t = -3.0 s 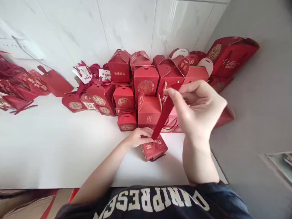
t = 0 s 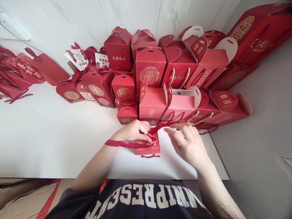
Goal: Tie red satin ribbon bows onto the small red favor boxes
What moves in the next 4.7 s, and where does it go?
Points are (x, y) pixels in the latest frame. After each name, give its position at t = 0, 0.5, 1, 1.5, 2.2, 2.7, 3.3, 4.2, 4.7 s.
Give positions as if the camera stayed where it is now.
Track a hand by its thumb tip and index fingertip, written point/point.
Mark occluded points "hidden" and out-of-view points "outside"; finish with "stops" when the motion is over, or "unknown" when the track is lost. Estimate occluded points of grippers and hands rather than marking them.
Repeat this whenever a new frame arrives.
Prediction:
red satin ribbon: (146, 139) (153, 135) (126, 145) (143, 136) (147, 138) (145, 138) (148, 143) (144, 145) (145, 143)
left hand: (153, 143)/(138, 139) (154, 143)/(146, 143) (141, 127)/(138, 137) (150, 131)/(149, 145) (148, 132)/(149, 144) (150, 134)/(148, 142) (144, 140)/(146, 143) (142, 139)/(146, 142) (142, 140)/(146, 144)
right hand: (172, 136)/(164, 128) (169, 135)/(168, 141) (131, 134)/(136, 144) (155, 126)/(152, 128) (158, 137)/(166, 139) (155, 149)/(153, 153) (155, 138)/(151, 138) (154, 139)/(149, 133) (155, 134)/(150, 133)

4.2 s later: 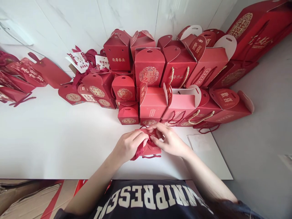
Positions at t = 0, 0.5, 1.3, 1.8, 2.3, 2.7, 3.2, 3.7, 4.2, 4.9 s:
red satin ribbon: (145, 145) (146, 143) (150, 139) (146, 144) (144, 142) (145, 142) (145, 142) (146, 141) (153, 146) (149, 144)
left hand: (143, 139)/(147, 142) (143, 140)/(147, 143) (142, 138)/(147, 142) (144, 141)/(148, 142) (138, 141)/(135, 150) (135, 142)/(132, 153) (128, 140)/(128, 149) (112, 132)/(114, 125) (144, 144)/(131, 149) (146, 136)/(134, 142)
right hand: (154, 138)/(149, 132) (156, 134)/(151, 132) (175, 132)/(172, 129) (151, 137)/(154, 139) (151, 138)/(160, 141) (155, 138)/(164, 141) (158, 136)/(164, 140) (161, 135)/(164, 144) (157, 137)/(165, 143) (164, 136)/(168, 139)

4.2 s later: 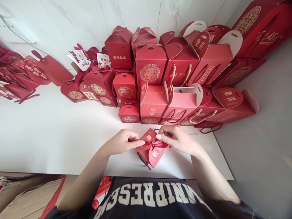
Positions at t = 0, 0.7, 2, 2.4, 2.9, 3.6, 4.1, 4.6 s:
small red favor box with cord handles: (151, 148) (148, 146) (147, 138) (146, 138) (145, 133) (144, 134) stops
red satin ribbon: (153, 144) (149, 142) (145, 136) (146, 134) (147, 129) (147, 130) (145, 132) (143, 131)
left hand: (144, 142)/(131, 147) (146, 135)/(134, 140) (134, 138)/(131, 146) (139, 137)/(136, 140) (146, 128)/(146, 130) (144, 132)/(146, 129) (143, 132)/(133, 138) (138, 137)/(131, 136)
right hand: (157, 136)/(165, 141) (164, 135)/(168, 138) (160, 133)/(167, 140) (159, 131)/(165, 138) (159, 128)/(162, 135) (154, 131)/(150, 133) (150, 130)/(157, 135) (152, 127)/(156, 131)

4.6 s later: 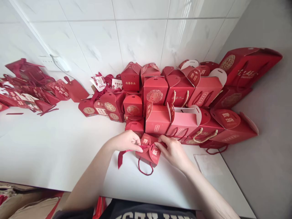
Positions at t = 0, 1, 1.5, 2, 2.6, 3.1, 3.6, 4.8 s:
red satin ribbon: (149, 147) (138, 151) (152, 143) (150, 143) (148, 145) (152, 145) (152, 144) (149, 145)
left hand: (144, 151)/(138, 151) (154, 142)/(153, 146) (155, 143)/(153, 147) (153, 144)/(152, 146) (151, 147)/(151, 148) (150, 147)/(151, 147) (150, 145)/(149, 146) (154, 149)/(154, 146)
right hand: (158, 143)/(161, 147) (170, 151)/(161, 147) unknown

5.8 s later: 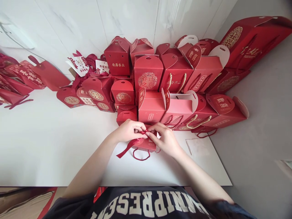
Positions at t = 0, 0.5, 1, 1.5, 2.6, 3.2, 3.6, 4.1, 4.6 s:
left hand: (147, 138)/(143, 134) (146, 134)/(141, 133) (146, 131)/(141, 132) (146, 138)/(146, 133) (142, 135)/(144, 134) (140, 133)/(143, 130) (136, 137)/(137, 139) (134, 137)/(130, 140) (130, 145)/(130, 144)
right hand: (149, 133)/(149, 134) (150, 133)/(150, 133) (151, 138)/(146, 139) (151, 137)/(148, 139) (149, 134)/(147, 136) (151, 134)/(150, 136) (157, 135)/(157, 135) (160, 133)/(160, 134) (161, 131)/(159, 133)

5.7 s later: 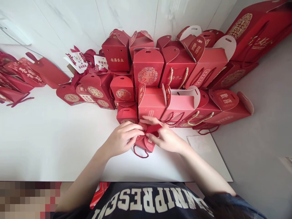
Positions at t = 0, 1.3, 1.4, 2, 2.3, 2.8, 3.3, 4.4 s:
red satin ribbon: (151, 130) (148, 136) (147, 136) (145, 140) stops
left hand: (136, 135)/(144, 135) (137, 138)/(138, 133) (136, 136)/(138, 135) (136, 136)/(135, 134) (137, 138)/(137, 137) (141, 140)/(136, 144) (139, 141)/(129, 142) (135, 139)/(132, 141)
right hand: (149, 134)/(143, 120) (161, 132)/(154, 132) (157, 131)/(148, 128) (150, 136)/(151, 139) (151, 134)/(152, 139) (150, 135)/(153, 140) (151, 134)/(155, 140) (154, 131)/(157, 138)

